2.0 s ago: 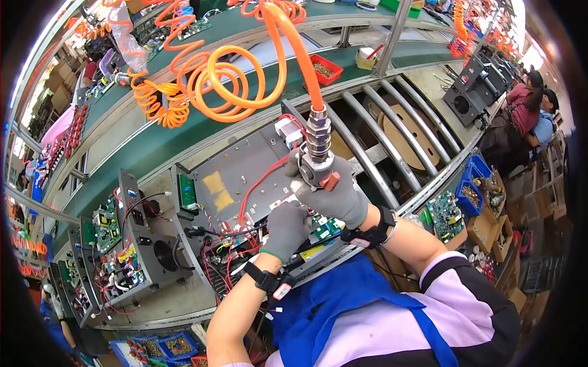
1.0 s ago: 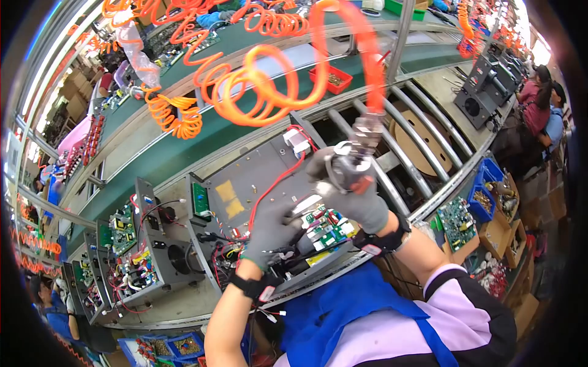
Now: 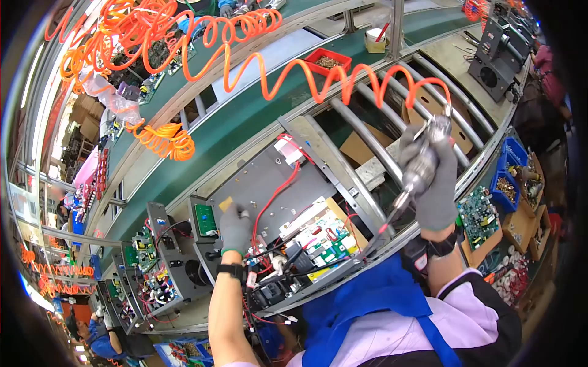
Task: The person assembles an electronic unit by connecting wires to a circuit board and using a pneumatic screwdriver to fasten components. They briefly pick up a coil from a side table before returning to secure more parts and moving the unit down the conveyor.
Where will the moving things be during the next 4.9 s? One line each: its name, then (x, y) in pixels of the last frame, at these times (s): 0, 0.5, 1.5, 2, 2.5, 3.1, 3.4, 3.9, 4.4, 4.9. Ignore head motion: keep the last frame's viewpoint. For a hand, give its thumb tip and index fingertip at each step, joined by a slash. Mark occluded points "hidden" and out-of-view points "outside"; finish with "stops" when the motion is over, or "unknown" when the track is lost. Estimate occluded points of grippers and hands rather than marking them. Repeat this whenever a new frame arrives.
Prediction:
pneumatic screwdriver with orange coiled hose: (419, 171) (402, 216) (367, 264) (419, 231) (428, 228) (443, 230) (448, 225) (432, 225) (402, 233) (360, 249)
left hand: (246, 211)/(244, 208) (285, 240)/(298, 238) (265, 248)/(284, 242) (274, 281)/(272, 263) (275, 276)/(266, 259) (336, 266)/(340, 250) (330, 256)/(335, 252) (313, 286)/(316, 286) (320, 255)/(315, 248) (319, 257)/(317, 253)
right hand: (444, 135)/(425, 128) (361, 232)/(361, 183) (357, 280)/(335, 217) (429, 236)/(410, 183) (432, 234)/(417, 186) (451, 233)/(440, 186) (452, 229)/(438, 183) (440, 224)/(423, 182) (389, 239)/(377, 215) (328, 260)/(335, 229)

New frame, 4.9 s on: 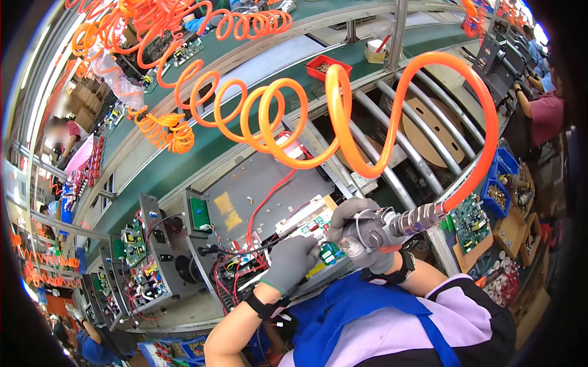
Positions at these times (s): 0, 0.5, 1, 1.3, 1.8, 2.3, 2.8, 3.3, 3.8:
pneumatic screwdriver with orange coiled hose: (366, 234) (335, 235) (313, 235) (314, 234) (319, 213) (304, 218) (350, 189) (450, 200) (442, 204)
left hand: (318, 251)/(316, 248) (313, 256)/(311, 254) (311, 253)/(308, 245) (313, 252)/(309, 243) (315, 255)/(306, 240) (315, 252)/(305, 240) (268, 223)/(261, 214) (253, 202)/(247, 203) (305, 208)/(318, 207)
right hand: (335, 245)/(341, 215) (311, 244)/(312, 225) (291, 253)/(288, 227) (292, 253)/(289, 229) (294, 229)/(292, 207) (283, 237)/(281, 213) (308, 213)/(307, 187) (445, 201)/(438, 163) (450, 211)/(424, 177)

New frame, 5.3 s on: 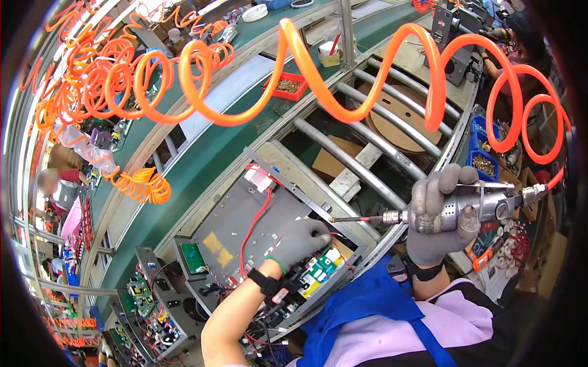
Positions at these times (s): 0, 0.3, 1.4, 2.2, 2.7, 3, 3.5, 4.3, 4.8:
pneumatic screwdriver with orange coiled hose: (458, 209) (446, 205) (387, 202) (403, 194) (415, 197) (395, 205) (387, 208) (386, 220) (380, 209)
left hand: (328, 239)/(326, 235) (318, 247)/(319, 243) (317, 257)/(323, 248) (294, 331)/(290, 321) (339, 253)/(331, 249) (322, 266)/(318, 257) (324, 266)/(320, 253) (321, 264)/(318, 246) (315, 274)/(306, 258)
right hand: (472, 214)/(466, 170) (456, 206)/(442, 169) (391, 191)/(374, 178) (408, 189)/(388, 160) (415, 199)/(398, 165) (386, 211)/(368, 184) (375, 224)/(361, 190) (362, 242)/(352, 215) (372, 222)/(355, 190)

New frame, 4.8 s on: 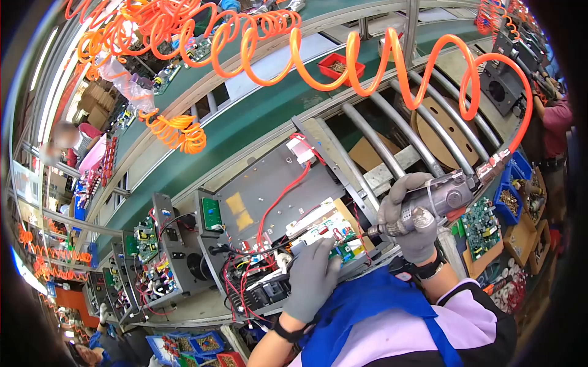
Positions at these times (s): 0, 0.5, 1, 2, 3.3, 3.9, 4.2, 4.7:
pneumatic screwdriver with orange coiled hose: (426, 206) (424, 210) (424, 213) (391, 229) (370, 241) (359, 247) (356, 236) (448, 183)
left hand: (337, 257)/(334, 239) (297, 269)/(304, 256) (332, 266)/(325, 268) (332, 264)/(332, 261) (328, 268)/(336, 258) (330, 268)/(327, 262) (331, 269)/(338, 254) (317, 268)/(310, 263)
right hand: (417, 215)/(406, 181) (413, 218)/(403, 182) (409, 224)/(403, 187) (355, 238)/(359, 219) (338, 252)/(339, 238) (333, 249)/(336, 238) (330, 251)/(330, 231) (432, 195)/(435, 180)

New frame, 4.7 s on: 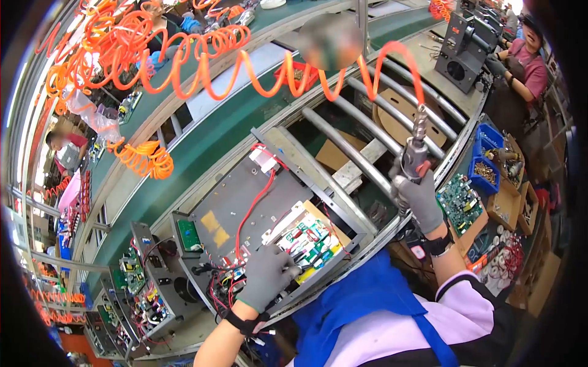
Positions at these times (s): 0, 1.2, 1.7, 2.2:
pneumatic screwdriver with orange coiled hose: (412, 165) (407, 238) (403, 245) hidden
left hand: (297, 270)/(290, 267) (295, 306)/(283, 284) (223, 321)/(210, 306) (245, 323)/(223, 304)
right hand: (397, 180)/(398, 165) (396, 233)/(404, 224) (390, 255)/(402, 242) (269, 260)/(263, 248)

